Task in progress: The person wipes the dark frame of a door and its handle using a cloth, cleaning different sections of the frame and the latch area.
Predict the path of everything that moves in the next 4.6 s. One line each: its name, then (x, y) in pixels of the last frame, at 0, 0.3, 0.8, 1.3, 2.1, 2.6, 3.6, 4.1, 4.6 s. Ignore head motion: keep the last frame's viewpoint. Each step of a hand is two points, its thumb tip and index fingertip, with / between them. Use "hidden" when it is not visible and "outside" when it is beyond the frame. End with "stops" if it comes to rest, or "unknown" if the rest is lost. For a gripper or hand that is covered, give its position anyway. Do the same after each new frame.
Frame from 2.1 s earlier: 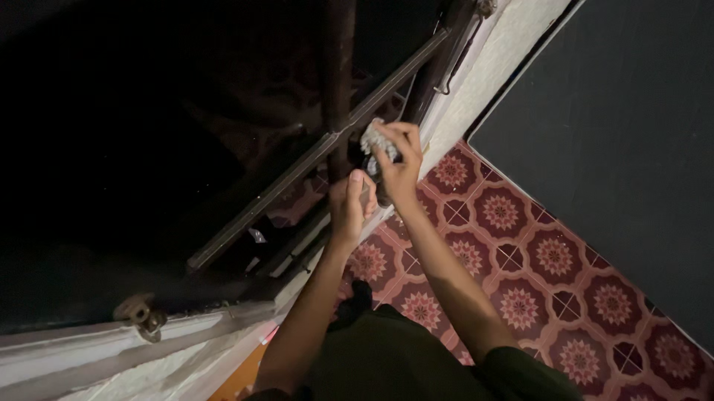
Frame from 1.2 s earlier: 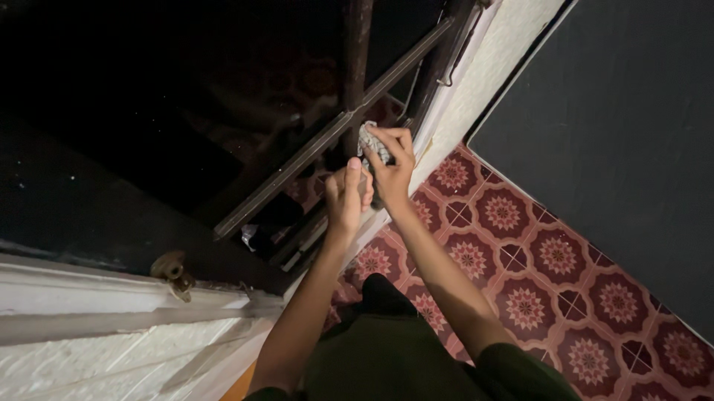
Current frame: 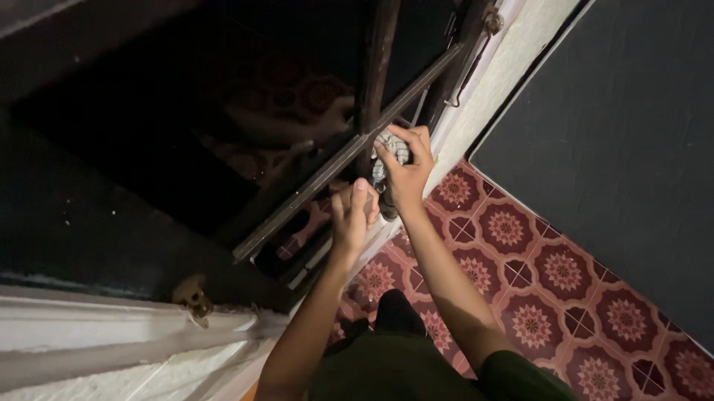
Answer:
white checked cloth: (390, 151) (395, 145) (392, 148) (400, 140) (410, 127) (417, 119) (420, 117) (427, 110) (440, 96)
left hand: (359, 180)/(372, 208) (365, 179)/(374, 208) (364, 175)/(377, 202) (373, 174)/(383, 202) (376, 165)/(385, 196) (383, 161)/(391, 195) (397, 149)/(406, 180) (401, 149)/(409, 182) (408, 145)/(414, 175)
right hand: (376, 145)/(387, 128) (386, 129)/(400, 119) (377, 140)/(391, 127) (390, 128)/(401, 116) (401, 117)/(418, 106) (414, 108)/(425, 92) (414, 110)/(424, 92) (423, 102)/(433, 85) (435, 84)/(446, 69)

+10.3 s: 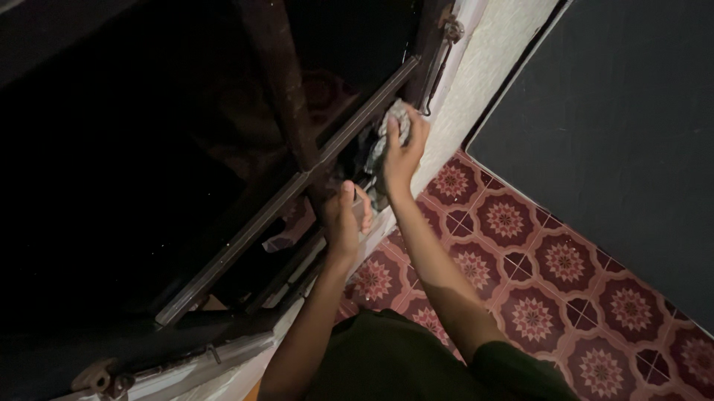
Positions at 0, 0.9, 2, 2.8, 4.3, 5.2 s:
white checked cloth: (393, 128) (386, 136) (394, 120) (398, 121) (388, 129) (375, 146)
left hand: (342, 182)/(363, 205) (346, 180)/(365, 201) (345, 198)/(365, 217) (340, 207)/(362, 224) (336, 205)/(359, 222) (335, 203)/(358, 225)
right hand: (391, 118)/(402, 106) (383, 131)/(393, 115) (389, 113)/(399, 93) (397, 109)/(407, 92) (381, 122)/(393, 101) (368, 140)/(387, 116)

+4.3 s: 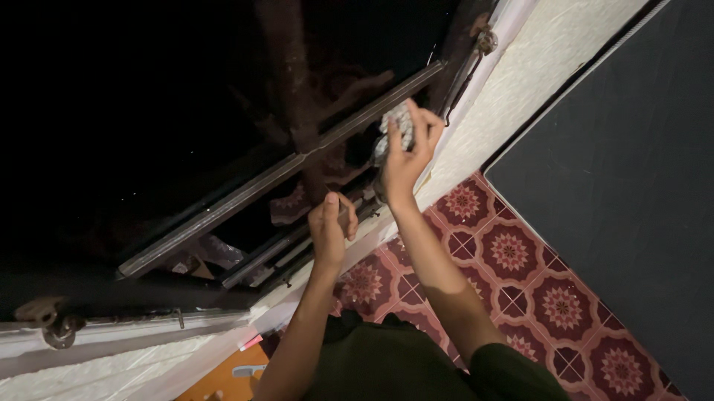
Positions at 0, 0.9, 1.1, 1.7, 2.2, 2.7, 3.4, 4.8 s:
white checked cloth: (396, 128) (379, 142) (376, 143) (342, 166) (335, 172) (336, 192) (338, 206) (348, 201)
left hand: (328, 194)/(349, 216) (326, 192)/(346, 219) (320, 194)/(340, 219) (307, 196)/(328, 224) (300, 204)/(322, 232) (300, 207)/(319, 233) (297, 223)/(317, 248) (314, 218)/(330, 243)
right hand: (391, 119)/(407, 100) (373, 135)/(397, 113) (369, 132)/(387, 118) (334, 158)/(347, 141) (326, 174)/(335, 153) (328, 195)/(337, 178) (336, 209)/(343, 192) (343, 202)/(353, 187)

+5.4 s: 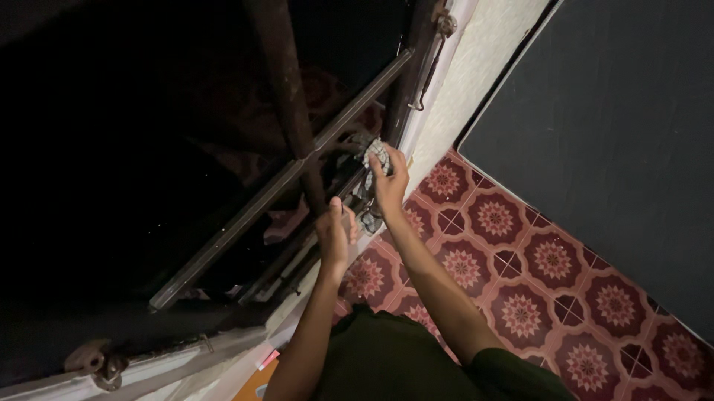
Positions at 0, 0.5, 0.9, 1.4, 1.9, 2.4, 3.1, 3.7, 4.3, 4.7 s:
white checked cloth: (376, 162) (382, 151) (366, 170) (364, 174) (358, 177) (347, 183) (344, 197) (348, 186) (378, 151) (380, 145)
left hand: (331, 199)/(350, 222) (332, 195)/(350, 221) (330, 199)/(346, 228) (345, 198)/(354, 223) (339, 208)/(349, 235) (316, 222)/(332, 245) (307, 238)/(325, 262) (322, 223)/(338, 244) (338, 207)/(350, 231) (344, 201)/(355, 226)
right hand: (372, 156)/(381, 146) (378, 148)/(387, 138) (362, 167)/(369, 154) (360, 173)/(367, 159) (354, 177)/(361, 161) (343, 183)/(353, 168) (338, 192)/(349, 180) (344, 184)/(352, 170) (378, 143)/(389, 132) (379, 139)/(390, 126)

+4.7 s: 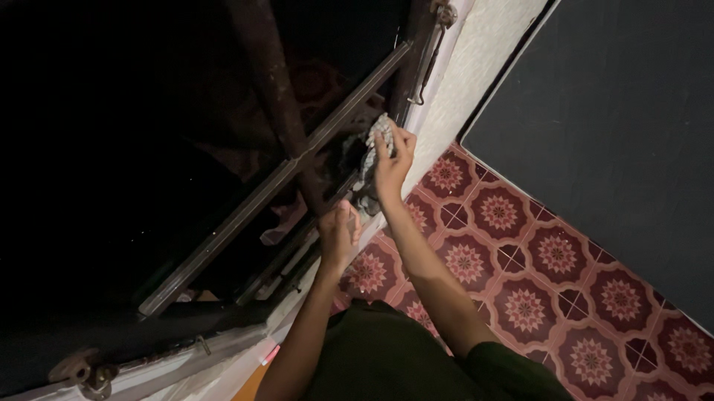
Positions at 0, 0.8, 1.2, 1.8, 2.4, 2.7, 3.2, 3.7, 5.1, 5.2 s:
white checked cloth: (378, 141) (371, 152) (350, 172) (343, 177) (346, 167) (332, 174) (329, 169) (353, 147) (366, 126) (373, 118)
left hand: (341, 201)/(353, 225) (330, 208)/(346, 230) (313, 215)/(333, 237) (306, 220)/(327, 239) (307, 217)/(327, 237) (306, 213)/(327, 233) (309, 211)/(332, 231) (311, 209)/(333, 229) (330, 190)/(350, 212) (333, 189)/(350, 213)
right hand: (377, 136)/(388, 122) (366, 149)/(377, 137) (344, 171)/(353, 156) (336, 176)/(346, 159) (339, 164)/(350, 150) (325, 176)/(332, 159) (322, 175)/(327, 154) (347, 141)/(357, 128) (360, 117)/(372, 101) (368, 106)/(378, 90)

